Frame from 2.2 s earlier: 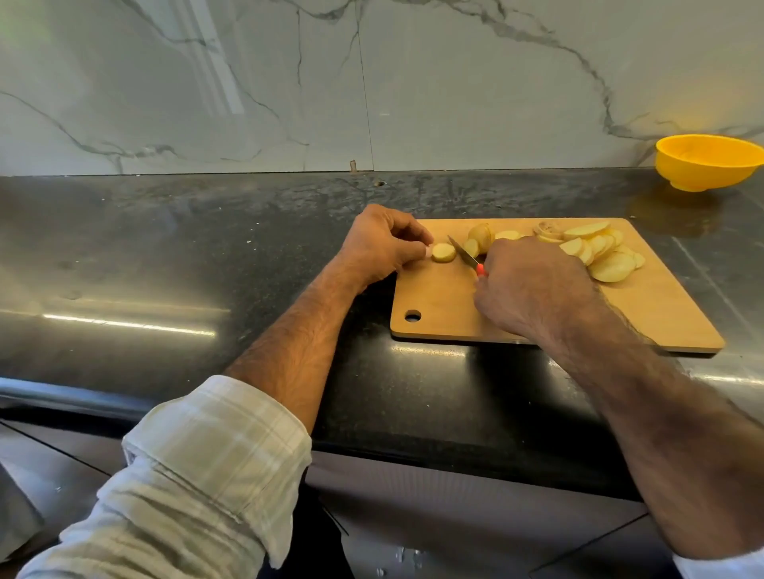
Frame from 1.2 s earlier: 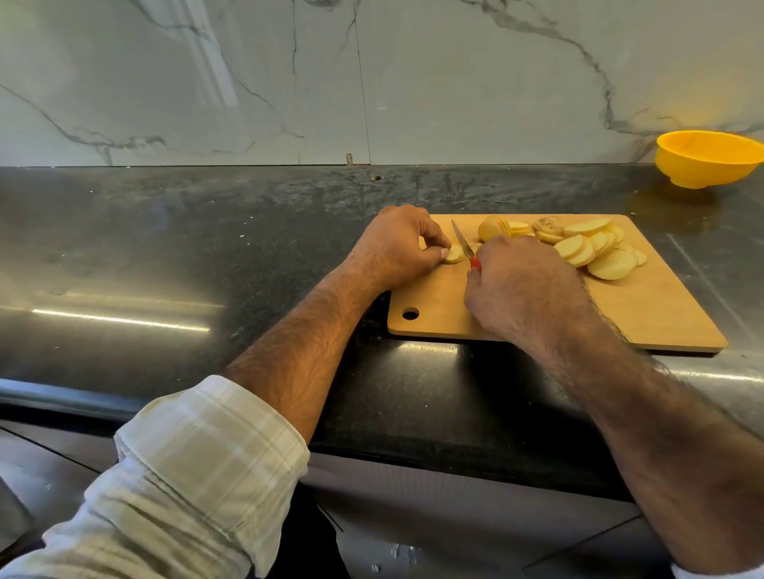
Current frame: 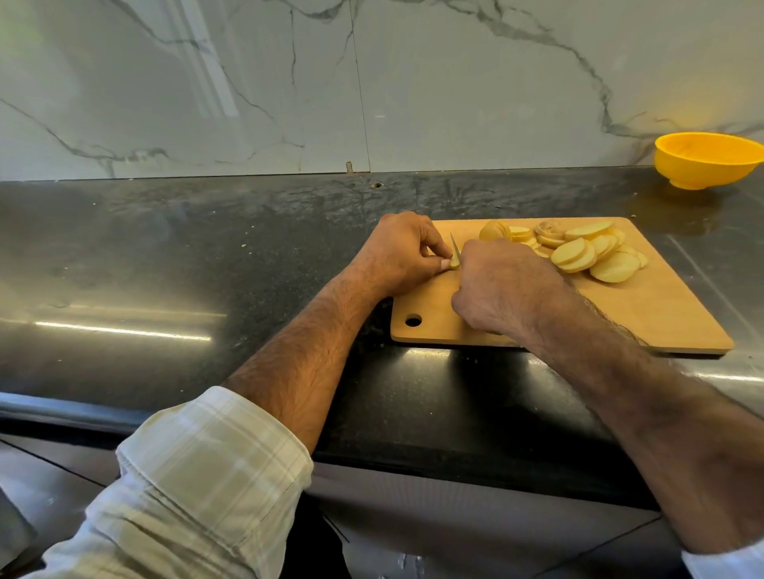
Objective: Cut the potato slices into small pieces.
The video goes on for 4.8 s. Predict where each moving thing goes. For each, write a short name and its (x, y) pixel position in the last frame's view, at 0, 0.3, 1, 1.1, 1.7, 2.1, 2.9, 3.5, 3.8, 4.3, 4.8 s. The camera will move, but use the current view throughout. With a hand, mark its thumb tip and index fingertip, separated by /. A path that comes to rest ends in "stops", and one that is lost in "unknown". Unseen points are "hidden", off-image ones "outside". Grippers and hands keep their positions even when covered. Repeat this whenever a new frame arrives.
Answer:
red-handled paring knife: (458, 254) (460, 260) (475, 275) (474, 277) (468, 270) (487, 285) (460, 269) (489, 255) (495, 259) (523, 232) (517, 238)
left hand: (445, 261)/(448, 257) (445, 259)/(446, 255) (443, 260)/(445, 256) (442, 259)/(443, 255) (448, 262)/(448, 260) (446, 261)/(446, 257) (443, 262)/(446, 258) (444, 255)/(446, 245) (446, 237)/(446, 231) (471, 254)/(460, 251) (463, 264)/(468, 256)
right hand: (460, 309)/(479, 289) (471, 313)/(488, 298) (468, 287)/(478, 279) (474, 284)/(482, 281) (474, 285)/(479, 286) (487, 293)/(491, 293) (462, 279)/(466, 271) (485, 256)/(489, 245) (494, 259)/(493, 246) (526, 233)/(523, 219) (515, 236)/(513, 222)

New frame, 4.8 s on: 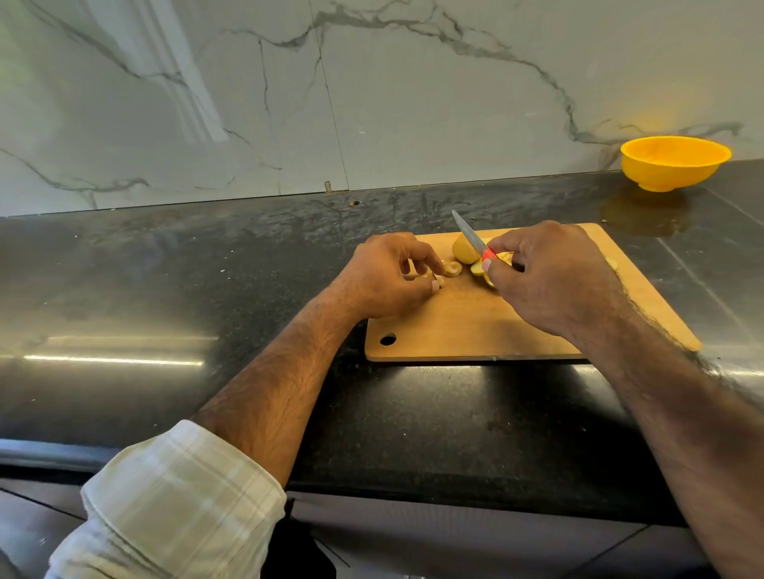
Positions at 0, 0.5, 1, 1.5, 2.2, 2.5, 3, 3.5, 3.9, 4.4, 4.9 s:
red-handled paring knife: (486, 252) (485, 253) (482, 256) (481, 256) (481, 256) (481, 257) (481, 254) (480, 256) (478, 258) (468, 273) (467, 273)
small round potato slice: (432, 278) (426, 277) (412, 272) (415, 279) (415, 279) (411, 278) stops
left hand: (437, 279)/(441, 271) (437, 284)/(438, 264) (434, 276)/(428, 272) (423, 258)/(430, 259) (437, 231)/(436, 268) (437, 219)/(435, 260) (421, 223)/(423, 259) (425, 221)/(433, 263) (428, 234)/(429, 258) (415, 289)/(423, 271) (419, 289)/(416, 273)
right hand: (482, 250)/(481, 236) (481, 251)/(482, 237) (477, 254)/(479, 240) (477, 254)/(477, 240) (477, 254)/(479, 240) (476, 253)/(478, 241) (477, 252)/(478, 240) (475, 255)/(476, 243) (474, 255)/(475, 243) (465, 271)/(464, 260) (464, 271)/(465, 261)

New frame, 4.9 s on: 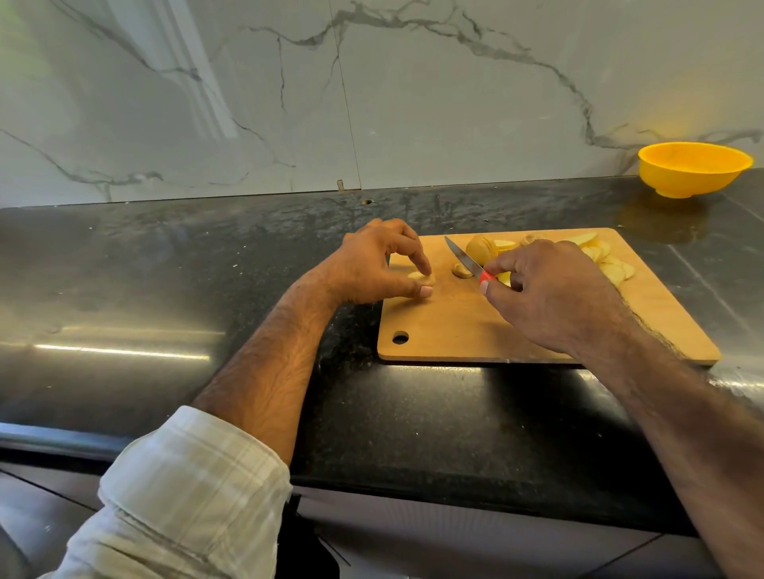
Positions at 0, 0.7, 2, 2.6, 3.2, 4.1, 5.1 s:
red-handled paring knife: (482, 273) (483, 273) (467, 294) (476, 288) (477, 287) (478, 283) (456, 295)
small round potato slice: (420, 279) (422, 278) (424, 276) (430, 278) stops
left hand: (434, 288)/(429, 273) (430, 285)/(426, 273) (421, 281)/(427, 253) (416, 284)/(427, 256) (432, 285)/(445, 260) (430, 263)/(430, 256) (433, 279)/(430, 262)
right hand: (479, 272)/(480, 261) (479, 273)/(479, 263) (465, 294)/(463, 278) (472, 290)/(470, 275) (474, 288)/(474, 279) (473, 284)/(474, 273) (450, 300)/(455, 297)

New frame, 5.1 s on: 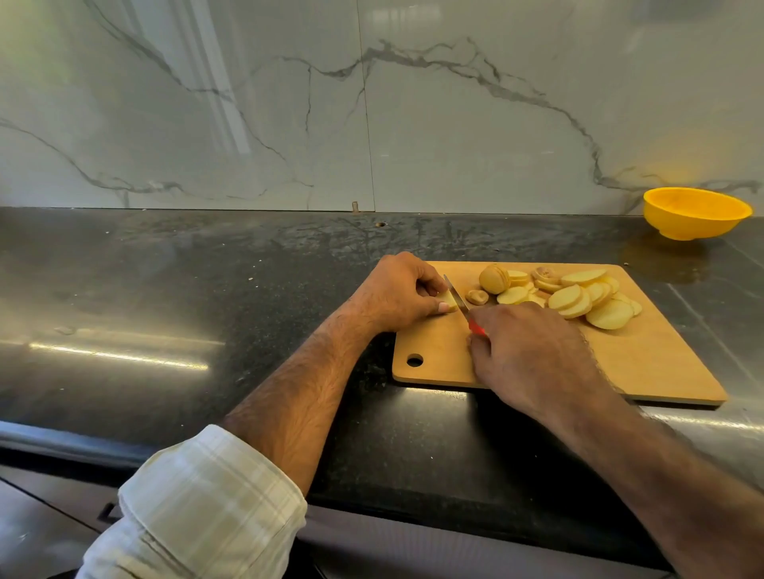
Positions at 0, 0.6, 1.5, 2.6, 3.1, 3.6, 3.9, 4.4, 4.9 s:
red-handled paring knife: (472, 322) (457, 304) (468, 323) (455, 318) (452, 313) (449, 309) (457, 311) (480, 322) (501, 331)
left hand: (446, 304)/(444, 287) (444, 306)/(443, 288) (449, 305)/(442, 293) (439, 304)/(438, 295) (439, 288)/(433, 291) (450, 278)/(422, 282) (449, 271)/(424, 289) (434, 292)/(435, 295) (439, 280)/(443, 280)
right hand: (466, 326)/(469, 323) (457, 320)/(460, 312) (463, 330)/(466, 331) (453, 331)/(455, 323) (452, 323)/(458, 316) (453, 327)/(454, 319) (460, 318)/(460, 317) (478, 320)/(474, 318) (499, 331)/(500, 331)

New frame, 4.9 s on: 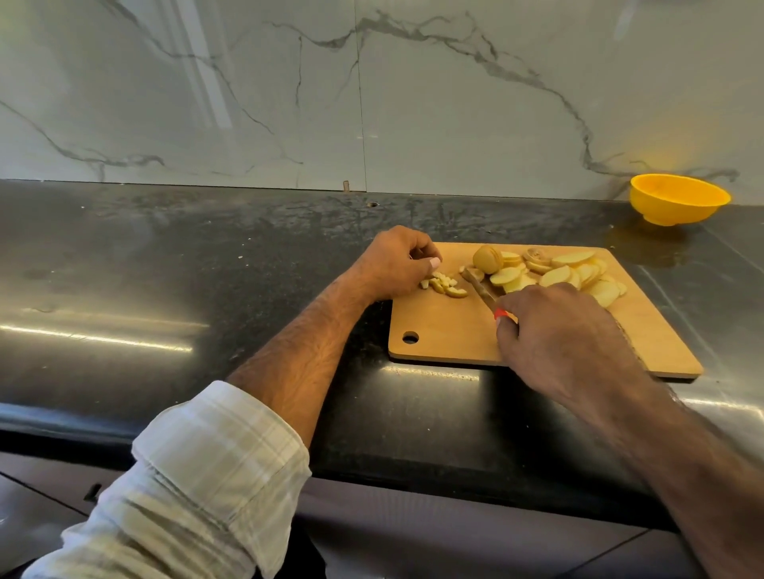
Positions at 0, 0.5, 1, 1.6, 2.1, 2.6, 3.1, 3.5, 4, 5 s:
red-handled paring knife: (495, 309) (478, 296) (480, 303) (486, 289) (523, 254) (518, 259) (497, 293) (492, 292) (481, 290) (465, 290)
small potato end piece with skin: (473, 273) (473, 273) (473, 273) (473, 273) (481, 264) (473, 257) (441, 269) (451, 267) stops
left hand: (434, 260)/(437, 261) (418, 242)/(420, 247) (420, 247)/(420, 256) (416, 244)/(416, 247) (482, 273)/(466, 262) (471, 264)/(465, 255) (428, 271)/(437, 263) (442, 267)/(447, 259) (445, 268)/(447, 265) (444, 271)/(449, 268)
right hand: (494, 309)/(494, 310) (484, 296)/(478, 294) (486, 302)/(472, 292) (492, 286)/(484, 274) (531, 250)/(528, 240) (524, 251)/(523, 243) (502, 285)/(502, 285) (492, 296)/(495, 289) (478, 294)/(476, 278) (463, 304)/(460, 296)

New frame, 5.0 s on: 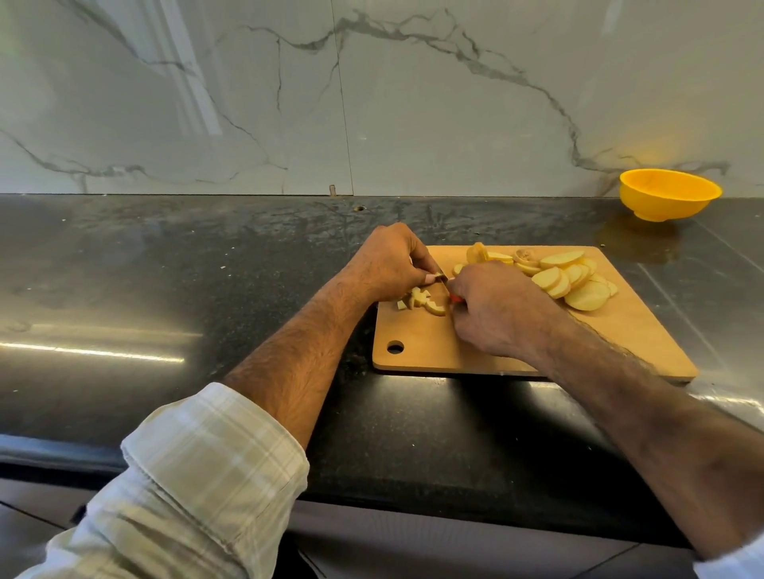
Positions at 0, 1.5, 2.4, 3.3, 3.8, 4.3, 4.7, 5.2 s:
red-handled paring knife: (451, 296) (472, 279) (475, 282) (450, 288) (471, 282) (470, 291) (457, 296) (457, 296)
small potato end piece with skin: (438, 278) (434, 276) (438, 275) (443, 274) (441, 274) (433, 279) (422, 283) (414, 286)
left hand: (431, 276)/(435, 273) (424, 277)/(427, 260) (437, 271)/(430, 273) (430, 272)/(435, 274) (409, 245)/(417, 240) (416, 263)/(428, 243) (416, 245)/(415, 229) (408, 255)/(409, 258)
right hand: (449, 310)/(447, 301) (477, 289)/(464, 272) (475, 286)/(467, 266) (451, 323)/(449, 306) (471, 283)/(463, 267) (469, 296)/(461, 279) (462, 301)/(450, 286) (464, 301)/(450, 281)

